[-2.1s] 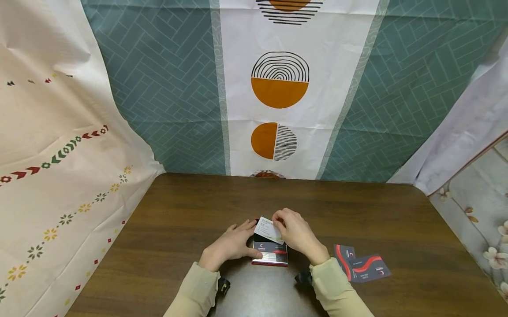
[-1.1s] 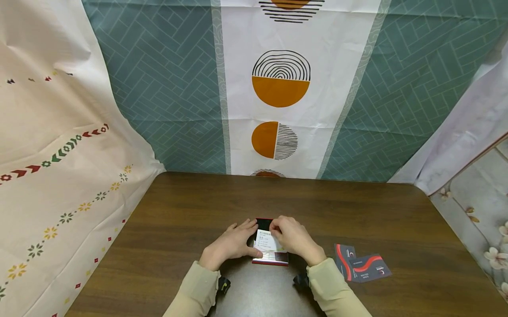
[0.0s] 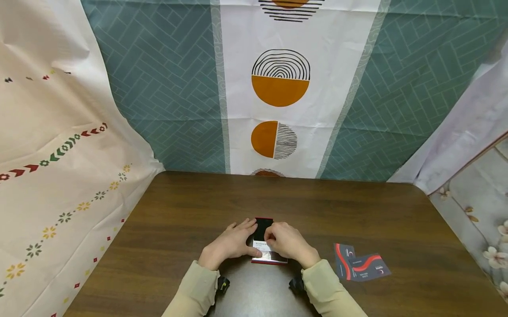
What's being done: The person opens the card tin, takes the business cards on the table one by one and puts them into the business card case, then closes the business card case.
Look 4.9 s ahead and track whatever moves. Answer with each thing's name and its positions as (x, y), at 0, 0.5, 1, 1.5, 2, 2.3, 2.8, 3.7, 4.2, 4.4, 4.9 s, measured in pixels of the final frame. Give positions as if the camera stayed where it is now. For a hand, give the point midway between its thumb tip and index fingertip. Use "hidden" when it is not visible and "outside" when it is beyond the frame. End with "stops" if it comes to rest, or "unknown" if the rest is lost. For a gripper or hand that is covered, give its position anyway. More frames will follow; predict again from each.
gray business card with red stripe: (344, 261) (344, 261) (344, 261) (344, 261) (344, 261) (348, 255) (339, 251) (339, 252) (324, 239) (314, 233) (287, 227)
right hand: (265, 244) (264, 243) (274, 236) (313, 243) (342, 252) (344, 263) (330, 251) (334, 247) (322, 231) (312, 226) (287, 219)

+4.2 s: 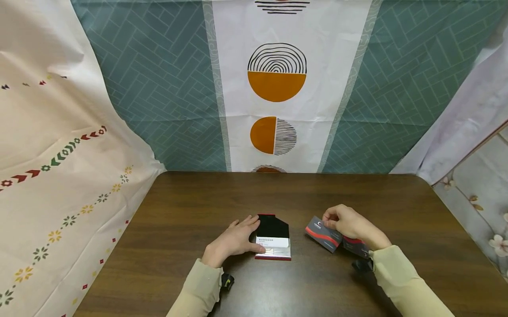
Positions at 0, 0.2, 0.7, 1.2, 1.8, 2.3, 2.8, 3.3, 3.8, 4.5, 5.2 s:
gray business card with red stripe: (324, 234) (314, 228) (287, 223) (273, 228) (272, 237) (270, 240) (269, 244) (268, 245) (269, 244) stops
right hand: (324, 226) (313, 221) (288, 215) (271, 220) (270, 228) (268, 232) (267, 239) (265, 242) (264, 240) (294, 233) (365, 246)

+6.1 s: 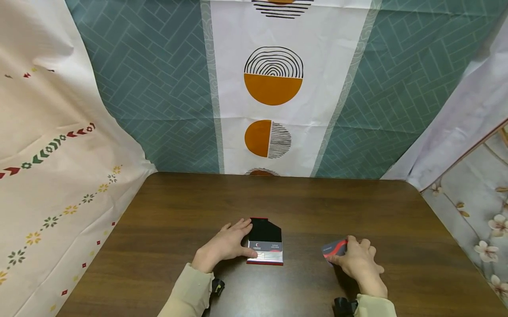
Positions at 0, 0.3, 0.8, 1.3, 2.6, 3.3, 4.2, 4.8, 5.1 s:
gray business card with red stripe: (337, 251) (337, 252) (339, 252) (338, 234) (272, 228) (268, 236) (263, 247) stops
right hand: (336, 250) (339, 255) (347, 248) (342, 237) (269, 223) (264, 228) (258, 244) stops

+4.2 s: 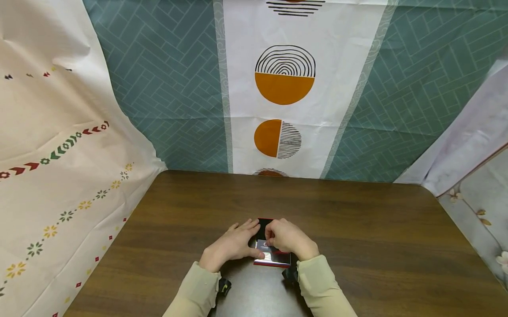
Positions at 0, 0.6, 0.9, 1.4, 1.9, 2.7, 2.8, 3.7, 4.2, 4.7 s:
left hand: (260, 241) (260, 240) (260, 240) (261, 240) (261, 230) (264, 226) (264, 226) (263, 226) (263, 228) (261, 233)
right hand: (266, 245) (265, 246) (266, 247) (266, 245) (277, 242) (283, 247) (283, 247) (284, 244) stops

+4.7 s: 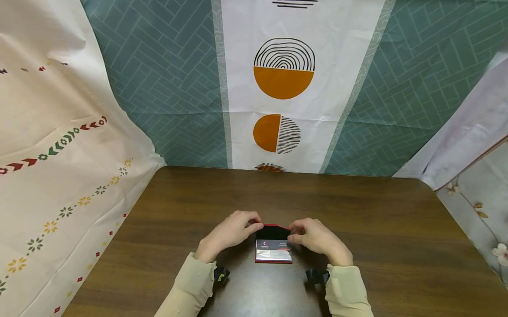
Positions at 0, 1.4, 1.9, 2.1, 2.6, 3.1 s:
left hand: (260, 228) (262, 251) (263, 252) stops

